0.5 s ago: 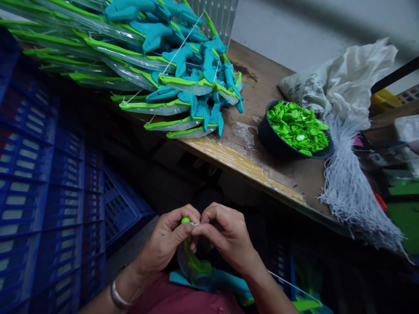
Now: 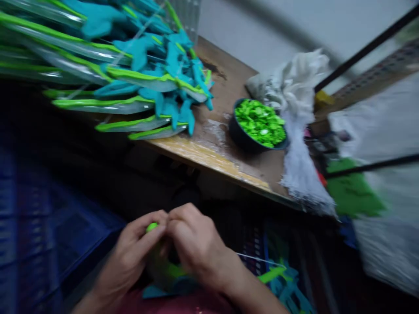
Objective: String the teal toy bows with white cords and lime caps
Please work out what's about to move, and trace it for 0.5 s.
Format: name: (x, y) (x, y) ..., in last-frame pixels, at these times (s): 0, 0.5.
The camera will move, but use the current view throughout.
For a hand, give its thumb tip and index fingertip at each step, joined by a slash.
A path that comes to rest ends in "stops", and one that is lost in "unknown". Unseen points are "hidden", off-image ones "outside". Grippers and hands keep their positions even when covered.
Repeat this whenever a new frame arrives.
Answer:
teal and lime toy bow: (193, 284) (210, 281)
white cord: (244, 255) (254, 258)
right hand: (172, 236)/(167, 240) (171, 230)/(170, 229)

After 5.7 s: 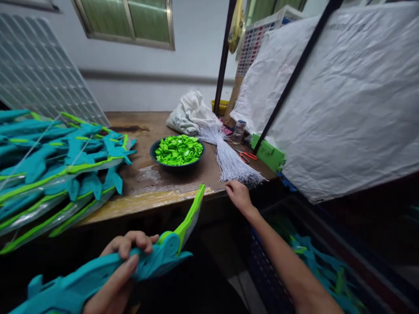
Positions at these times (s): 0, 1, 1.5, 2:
teal and lime toy bow: (59, 298) outside (129, 277) (88, 308)
white cord: hidden (226, 177) (161, 270) (121, 295)
left hand: (133, 248)/(124, 257) (142, 272)/(148, 270) (172, 271)/(179, 265) (139, 265)/(142, 269)
right hand: (226, 186)/(225, 187) (228, 179)/(227, 176) outside outside

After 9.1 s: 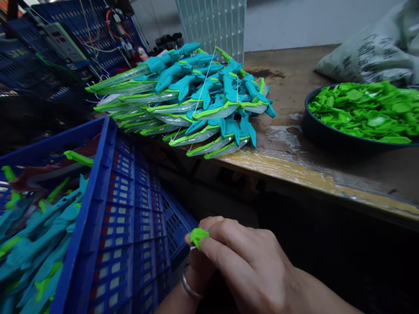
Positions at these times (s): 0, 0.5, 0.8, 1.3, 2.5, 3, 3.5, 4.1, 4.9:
teal and lime toy bow: (198, 236) (223, 251) (257, 286) (263, 277) (225, 252) (224, 249) (233, 248) (257, 289) (347, 94)
white cord: (194, 249) hidden hidden (277, 213) hidden (192, 273) (225, 286) hidden (240, 117)
right hand: (209, 258)/(193, 252) (227, 228)/(219, 233) (271, 204)/(268, 215) (239, 222)/(246, 227) unknown

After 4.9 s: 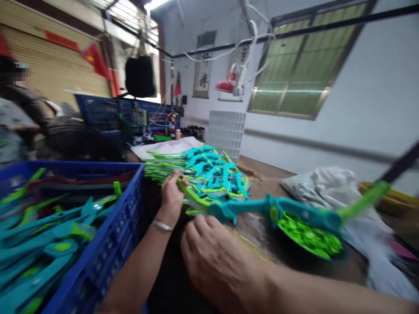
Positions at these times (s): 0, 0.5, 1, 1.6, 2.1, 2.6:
teal and lime toy bow: (273, 212) (211, 171) (219, 179) stops
white cord: (228, 207) (225, 181) (208, 180) stops
blue crate of toy bows: (62, 235) (62, 235) (62, 235) outside outside outside
left hand: (183, 167)/(182, 175) (180, 163)/(184, 164) (199, 268)/(199, 254) unknown

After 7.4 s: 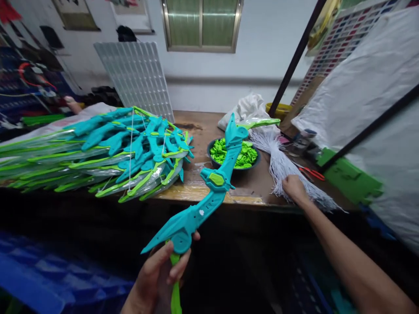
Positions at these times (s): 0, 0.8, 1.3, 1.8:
teal and lime toy bow: (217, 180) (231, 189) (218, 210) (179, 215)
white cord: (283, 182) (226, 249) (247, 249) (362, 285)
left hand: (174, 240)/(190, 234) (226, 261)/(228, 239) (221, 295)/(220, 268) (217, 250)/(202, 221)
right hand: (279, 175)/(281, 181) (240, 265)/(237, 273) (273, 202)/(275, 203) (408, 259)/(408, 259)

